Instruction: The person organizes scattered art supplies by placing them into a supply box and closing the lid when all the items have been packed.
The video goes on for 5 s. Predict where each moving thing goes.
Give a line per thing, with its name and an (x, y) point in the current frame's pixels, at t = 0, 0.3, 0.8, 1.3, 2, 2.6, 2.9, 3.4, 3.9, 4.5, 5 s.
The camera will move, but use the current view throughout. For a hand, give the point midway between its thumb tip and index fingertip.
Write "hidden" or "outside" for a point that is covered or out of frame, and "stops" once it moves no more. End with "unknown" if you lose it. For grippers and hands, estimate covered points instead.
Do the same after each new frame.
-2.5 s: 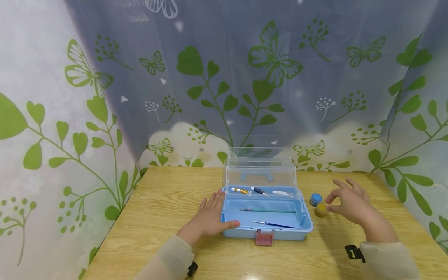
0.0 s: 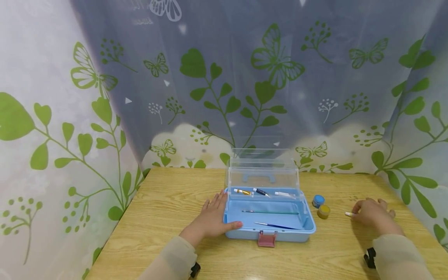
yellow-green paint tube with white cap: (351, 214) (352, 216) (356, 221) (355, 218) (341, 197) (317, 181) (303, 176) (279, 177) (270, 182) (268, 185) (272, 189)

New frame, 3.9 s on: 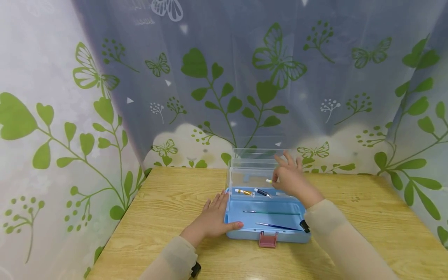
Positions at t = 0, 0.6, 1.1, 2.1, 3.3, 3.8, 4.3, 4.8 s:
right hand: (271, 183) (271, 186) (270, 184) (289, 186) (319, 198) (320, 205) stops

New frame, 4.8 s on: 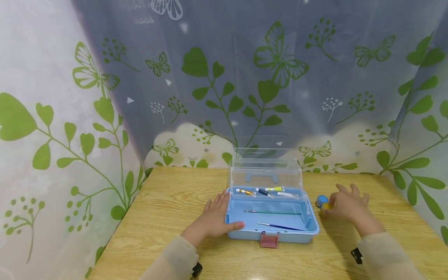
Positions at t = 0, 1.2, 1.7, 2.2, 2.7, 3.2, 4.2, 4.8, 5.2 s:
yellow paint jar: (326, 208) (303, 172) (290, 167) (284, 166) stops
right hand: (321, 207) (297, 174) (286, 169) (280, 168) (279, 164) (279, 164) (284, 163) (295, 171) (302, 177)

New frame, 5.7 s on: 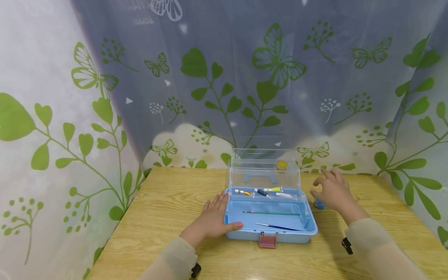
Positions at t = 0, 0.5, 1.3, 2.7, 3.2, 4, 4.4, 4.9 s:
blue paint jar: (319, 204) (319, 204) (320, 202) (315, 173) (298, 158) (265, 157) (257, 161) (255, 165)
right hand: (307, 187) (311, 194) (313, 200) (308, 172) (292, 160) (262, 157) (254, 161) (252, 164)

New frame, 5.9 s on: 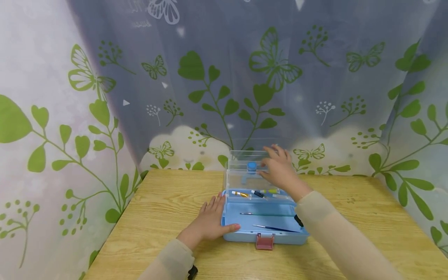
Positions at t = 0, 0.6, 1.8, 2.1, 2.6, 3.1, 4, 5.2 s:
right hand: (258, 170) (269, 174) (289, 181) (291, 182) (297, 181) (298, 177) (292, 178) (287, 181)

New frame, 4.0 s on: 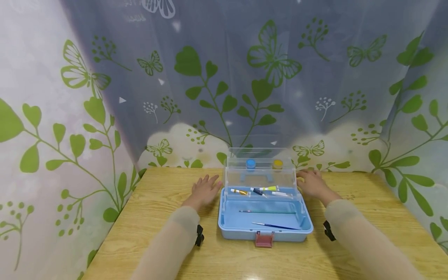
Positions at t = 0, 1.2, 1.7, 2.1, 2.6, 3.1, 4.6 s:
blue supply box with clear hinged lid: (265, 207) (264, 207) (264, 208) (264, 208) (264, 206) (263, 200) (261, 194)
left hand: (220, 176) (225, 176) (224, 176) (224, 173) (224, 170) (223, 167) (223, 161)
right hand: (292, 175) (287, 178) (290, 176) (293, 174) (296, 171) (295, 168) (298, 158)

